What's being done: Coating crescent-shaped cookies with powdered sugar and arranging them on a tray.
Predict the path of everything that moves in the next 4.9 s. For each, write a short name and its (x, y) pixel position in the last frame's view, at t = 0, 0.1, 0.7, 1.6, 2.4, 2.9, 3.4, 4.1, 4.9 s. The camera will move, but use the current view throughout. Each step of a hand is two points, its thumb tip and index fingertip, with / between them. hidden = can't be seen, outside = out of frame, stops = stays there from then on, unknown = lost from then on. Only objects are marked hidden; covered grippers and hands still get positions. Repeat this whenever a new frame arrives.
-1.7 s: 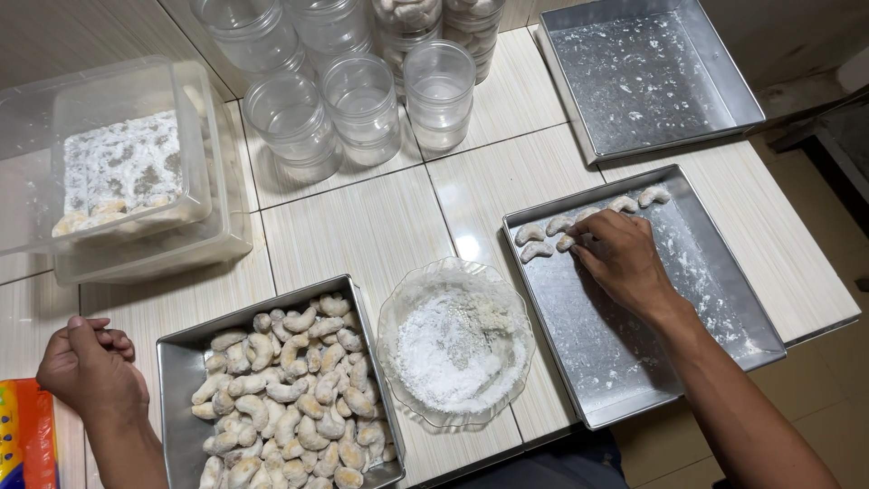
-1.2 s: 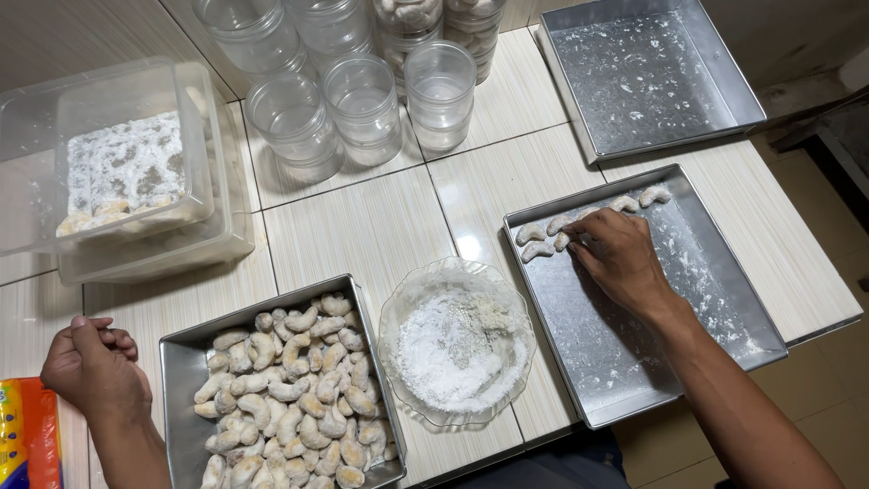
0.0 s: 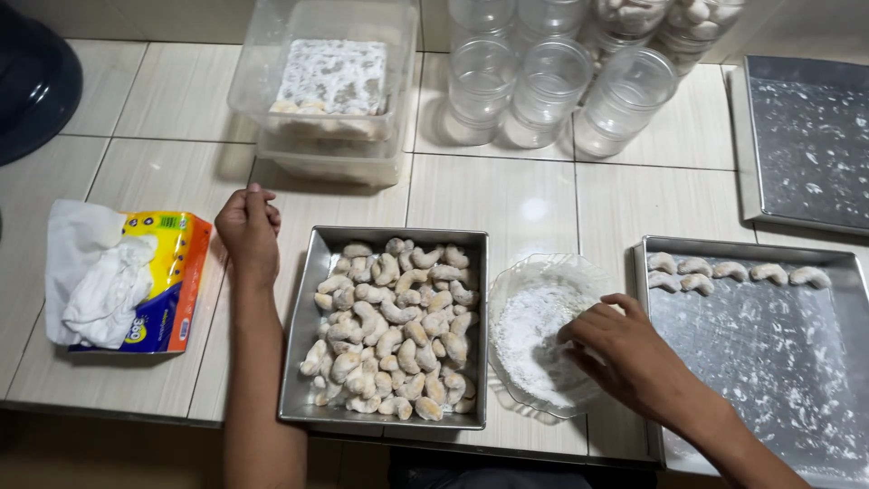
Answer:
sugared crescent cookie: hidden hidden hidden (439, 277) (523, 303) (522, 310) (520, 333) (532, 350) (533, 345)
right hand: (565, 357)/(565, 354) (565, 351)/(543, 351) (459, 285)/(456, 280) (453, 287)/(442, 273) (536, 308)/(533, 299) (539, 320)/(529, 307) (539, 342)/(538, 342) (551, 362)/(552, 363) (551, 358)/(550, 354)

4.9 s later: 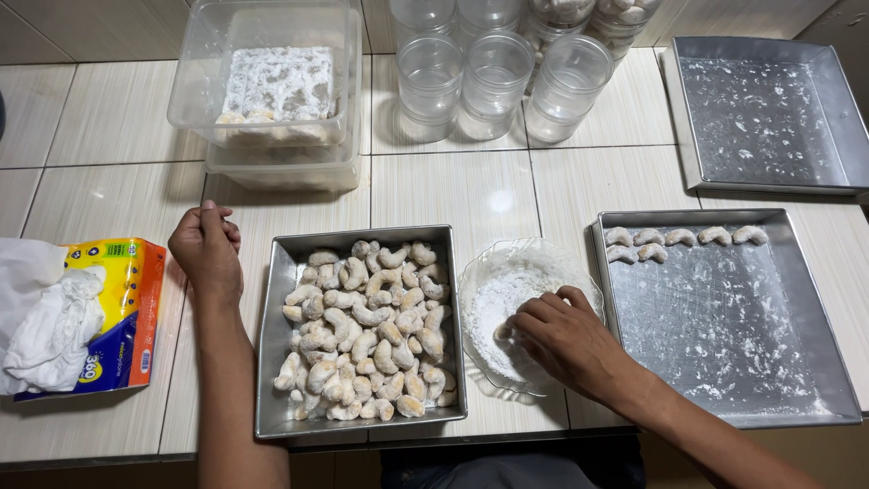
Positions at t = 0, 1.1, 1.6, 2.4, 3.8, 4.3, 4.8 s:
sugared crescent cookie: (504, 330) (509, 327) (508, 331) (504, 330) (523, 316) (635, 262) (686, 247)
right hand: (523, 341)/(520, 336) (526, 340)/(524, 335) (520, 346)/(518, 340) (514, 340)/(508, 331) (531, 318)/(524, 307) (634, 279)/(639, 254) (690, 256)/(697, 240)

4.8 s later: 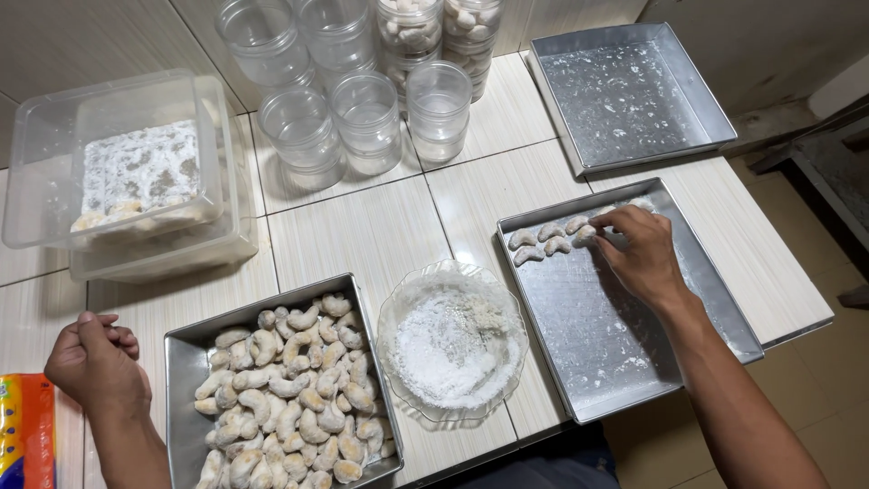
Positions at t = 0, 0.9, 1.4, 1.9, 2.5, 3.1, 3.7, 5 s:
sugared crescent cookie: hidden hidden hidden hidden hidden (311, 383) (398, 331) (420, 342)
right hand: (592, 243)/(593, 227) (589, 244)/(591, 230) (591, 242)/(593, 223) (470, 357)/(472, 353) (326, 405)/(309, 400) (326, 394)/(324, 390) (400, 338)/(384, 323) (432, 353)/(427, 345)

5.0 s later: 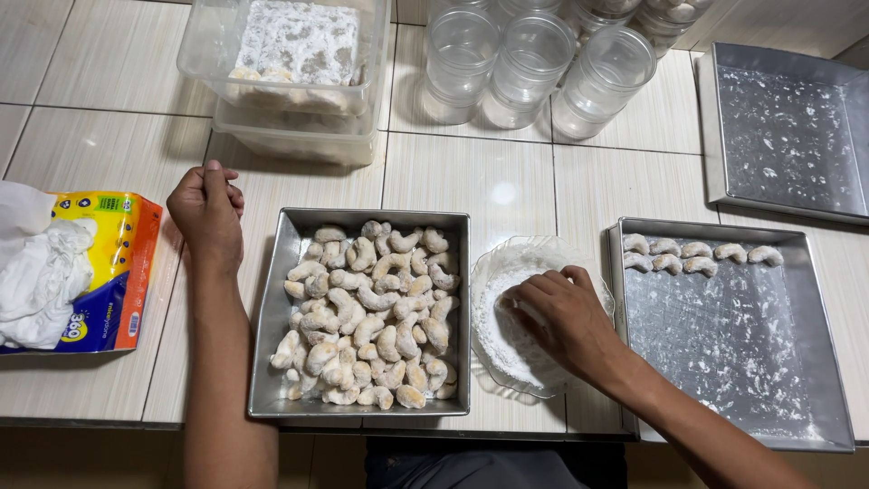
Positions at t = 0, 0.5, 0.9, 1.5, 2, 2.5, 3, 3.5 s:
sugared crescent cookie: (508, 302) (507, 316) (508, 319) (507, 298) (518, 299) (517, 307) (524, 317) (530, 333)
right hand: (516, 315)/(514, 306) (516, 330)/(508, 323) (518, 328)/(508, 317) (531, 309)/(510, 294) (515, 312)/(514, 303) (542, 301)/(526, 299) (539, 324)/(536, 318) (532, 347)/(544, 342)

